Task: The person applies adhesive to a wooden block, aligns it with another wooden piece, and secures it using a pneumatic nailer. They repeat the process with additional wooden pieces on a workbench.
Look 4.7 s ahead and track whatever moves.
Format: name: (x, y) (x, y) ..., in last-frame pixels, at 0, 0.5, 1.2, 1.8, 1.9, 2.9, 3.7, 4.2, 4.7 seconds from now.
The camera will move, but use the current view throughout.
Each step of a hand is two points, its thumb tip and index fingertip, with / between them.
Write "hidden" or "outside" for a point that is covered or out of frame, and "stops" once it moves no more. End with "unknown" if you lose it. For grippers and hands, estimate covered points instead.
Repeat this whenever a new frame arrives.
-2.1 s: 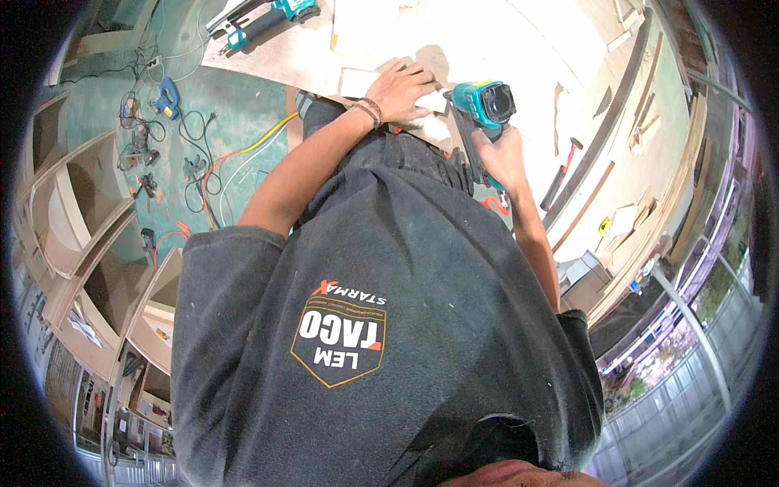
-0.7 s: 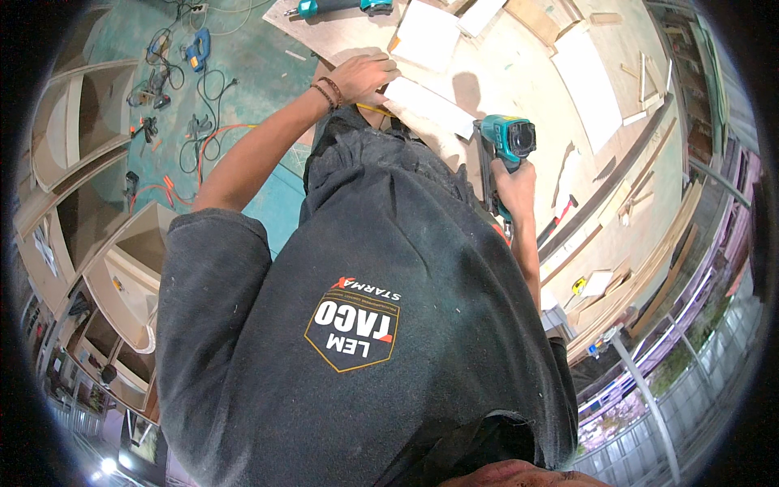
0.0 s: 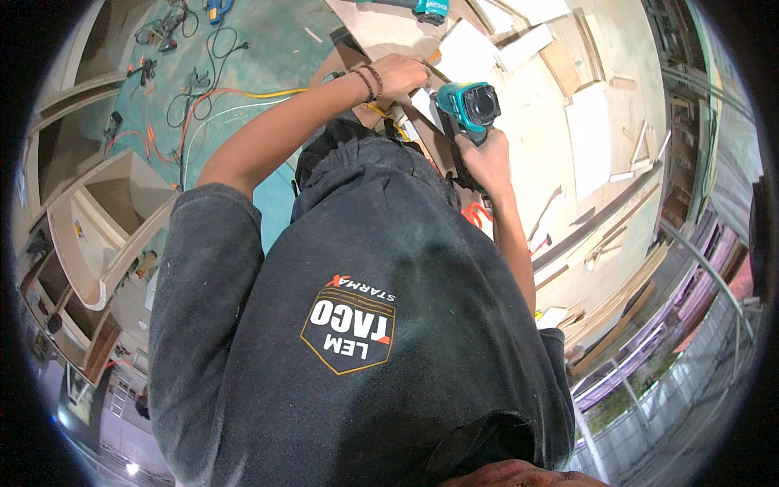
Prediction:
teal pneumatic nailer: (466, 122) (466, 117) (498, 148) (490, 147) (490, 148) (515, 193) (508, 192) (504, 204) (504, 204)
white-faced wooden block: (426, 107) (432, 109) (440, 113) (438, 112) (439, 112) outside outside stops
left hand: (413, 101)/(416, 86) (415, 88)/(414, 86) (412, 101)/(425, 86) (408, 103)/(426, 86) (408, 103)/(426, 85) (452, 2)/outside (509, 64)/(527, 38) (509, 78)/(507, 70) (512, 74)/(533, 62)
right hand: (462, 137)/(468, 137) (459, 133)/(469, 131) (487, 158)/(491, 155) (484, 162)/(489, 164) (485, 164)/(489, 166) (498, 207)/(527, 194) (517, 194)/(531, 190) (543, 168)/(550, 164) (606, 201)/(608, 206)

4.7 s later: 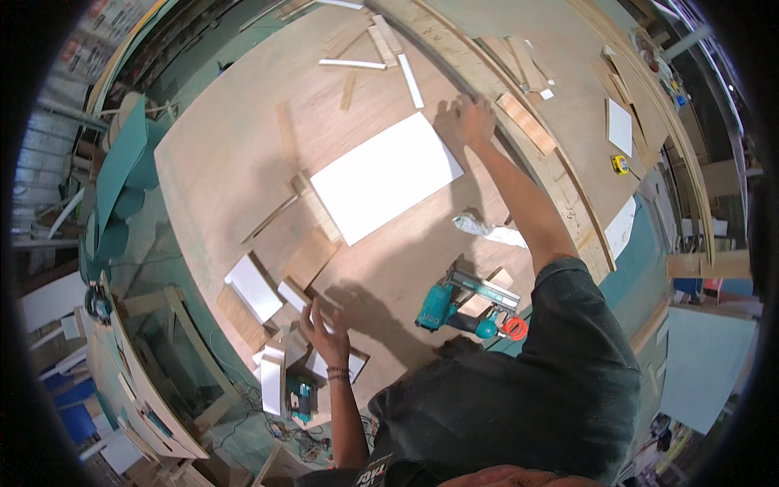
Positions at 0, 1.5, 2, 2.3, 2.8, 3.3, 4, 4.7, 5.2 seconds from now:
white glue bag: (489, 230) (489, 230) (489, 230) (489, 230) (447, 271) (387, 436) (375, 464) (358, 467) (374, 464)
thin plywood strip with white face: (526, 123) (521, 111) (379, 303) (369, 375) (365, 395) (364, 413) (357, 434) (367, 427) (331, 442)
left hand: (335, 315)/(315, 300) (364, 369)/(375, 363) (372, 366)/(382, 348) (331, 385)/(356, 348) (324, 405)/(349, 370) (333, 421)/(348, 386) (326, 436)/(344, 411) (331, 435)/(338, 399) (294, 457)/(295, 416)
right hand: (454, 108)/(460, 99) (526, 134)/(537, 123) (431, 303)/(431, 295) (430, 283)/(428, 270) (436, 259)/(429, 251) (377, 428)/(384, 415) (361, 447)/(376, 438) (347, 452)/(369, 434) (364, 452)/(387, 430)

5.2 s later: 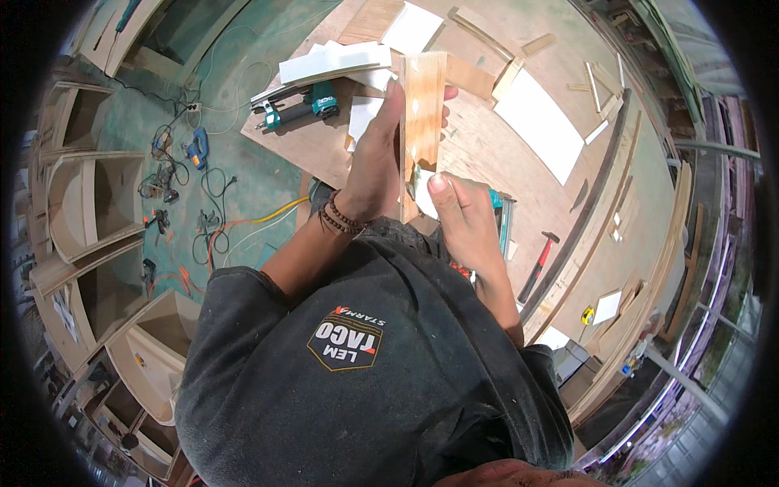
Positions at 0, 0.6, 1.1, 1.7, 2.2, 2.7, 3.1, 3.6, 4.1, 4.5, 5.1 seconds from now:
white glue bag: (427, 195) (448, 204) (470, 132) (437, 190) (504, 167) (517, 177) stops
wooden block: (405, 195) (405, 195) (405, 195) (405, 195) (405, 195) (405, 195) (396, 194) (378, 196) (375, 200) (378, 200) (385, 197)
thin plywood strip with white face: (422, 128) (380, 101) (432, 152) (414, 108) (350, 106) (403, 151) (458, 159) (383, 184) (377, 188) (382, 190) (388, 191)
left hand: (386, 79)/(435, 77) (328, 54)/(400, 43) (396, 110)/(446, 108) (359, 52)/(435, 49) (299, 78)/(348, 63) (368, 121)/(401, 112) (372, 198)/(384, 170) (338, 198)/(339, 157) (343, 187)/(352, 166) (343, 187)/(354, 167) (358, 193)/(368, 158)
right hand: (436, 174)/(426, 198) (456, 187)/(446, 212) (485, 112)/(471, 142) (444, 175)/(438, 194) (497, 170)/(508, 164) (440, 160)/(399, 174) (459, 184)/(450, 178) (406, 210)/(414, 183) (399, 212)/(405, 183) (411, 215)/(414, 184) (416, 218)/(430, 193)

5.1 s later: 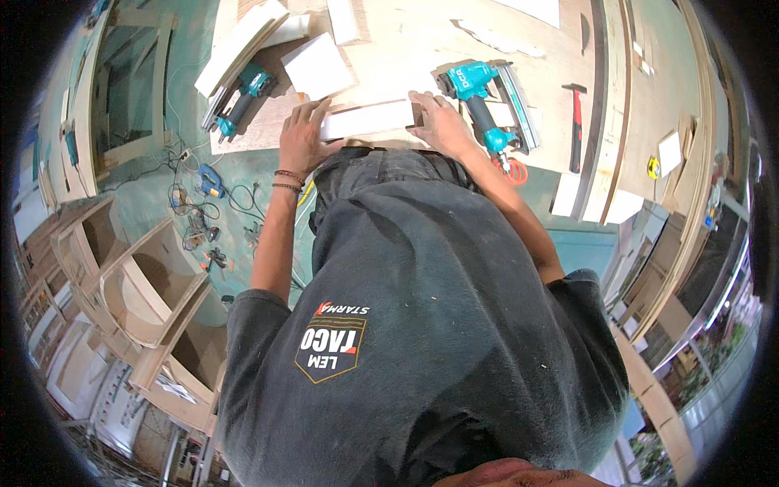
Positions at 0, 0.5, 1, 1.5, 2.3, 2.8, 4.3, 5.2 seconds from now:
teal pneumatic nailer: (483, 106) (483, 106) (483, 106) (487, 94) (446, 127) (443, 119) (429, 104) (381, 104)
wooden block: (369, 127) (387, 128) (395, 127) (396, 126) (392, 134) (385, 126) (376, 112) (363, 120)
thin plywood strip with white face: (368, 119) (389, 119) (396, 118) (399, 116) (400, 122) (401, 115) (383, 104) (371, 111)
left hand: (340, 138)/(329, 102) (393, 128)/(395, 99) (394, 126)/(393, 101) (397, 125)/(396, 98) (407, 124)/(407, 98) (405, 124)/(406, 97) (361, 125)/(356, 105) (366, 123)/(361, 102)
right hand: (413, 129)/(414, 98) (418, 126)/(413, 121) (445, 116)/(448, 96) (485, 119)/(495, 77) (455, 143)/(461, 140) (451, 136)/(458, 128) (437, 120)/(446, 116) (399, 116)/(409, 107)

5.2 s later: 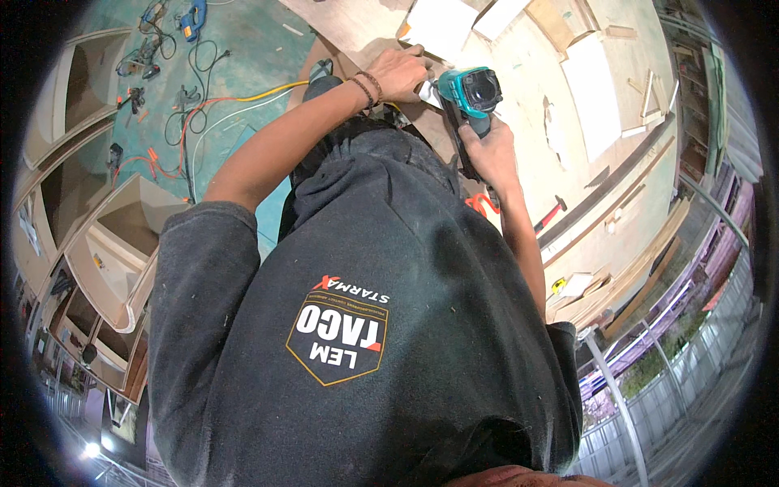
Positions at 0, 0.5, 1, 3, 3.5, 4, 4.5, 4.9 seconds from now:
teal pneumatic nailer: (467, 107) (464, 121) (505, 135) (514, 188) (511, 183) (512, 182) (510, 182) (505, 183)
wooden block: (426, 96) (430, 93) (447, 103) outside outside outside outside outside
thin plywood strip with white face: (427, 91) (432, 88) (449, 98) outside outside outside outside outside
left hand: (414, 96)/(427, 77) (414, 99)/(428, 75) (412, 98)/(423, 76) outside outside outside unknown
right hand: (464, 126)/(472, 124) (460, 146)/(470, 139) (495, 152)/(498, 150) (488, 199)/(518, 183) (482, 194)/(512, 178) (481, 198)/(510, 180) (471, 201)/(506, 183) (465, 204)/(502, 185)

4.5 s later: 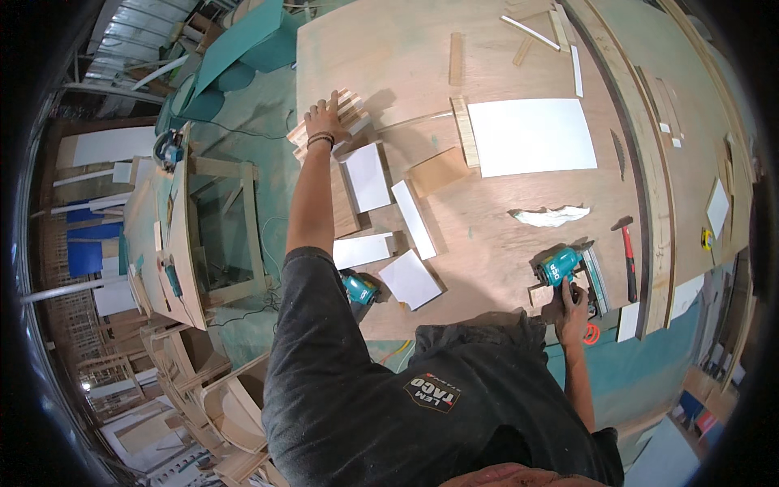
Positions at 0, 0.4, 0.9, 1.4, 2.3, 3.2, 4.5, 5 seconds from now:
teal pneumatic nailer: (566, 275) (566, 279) (569, 276) (568, 277) (566, 276) (583, 274) stops
white-faced wooden block: (331, 128) (340, 113) stops
wooden block: (341, 136) (350, 122) (343, 130) stops
thin plywood strip with white face: (343, 139) (352, 124) (345, 131) stops
long white-faced wooden block: (414, 219) (414, 219) (414, 219) (414, 219) (415, 221) (418, 225) (447, 226) (409, 162)
white-faced wooden block: (363, 250) (363, 250) (370, 251) (335, 145) (353, 101) stops
left hand: (346, 140)/(334, 91) (345, 137)/(329, 101) (370, 266)/(365, 234) (336, 168)/(321, 151) (431, 213)/(396, 191) (412, 226)/(410, 231) (434, 227)/(428, 217) (431, 189)/(408, 169)
right hand: (564, 309)/(567, 277) (563, 314)/(567, 280) (567, 307)/(569, 278) (565, 307)/(567, 278) (562, 301)/(570, 277) (536, 276)/(539, 251) (469, 245)/(456, 254) (485, 275)/(488, 258)

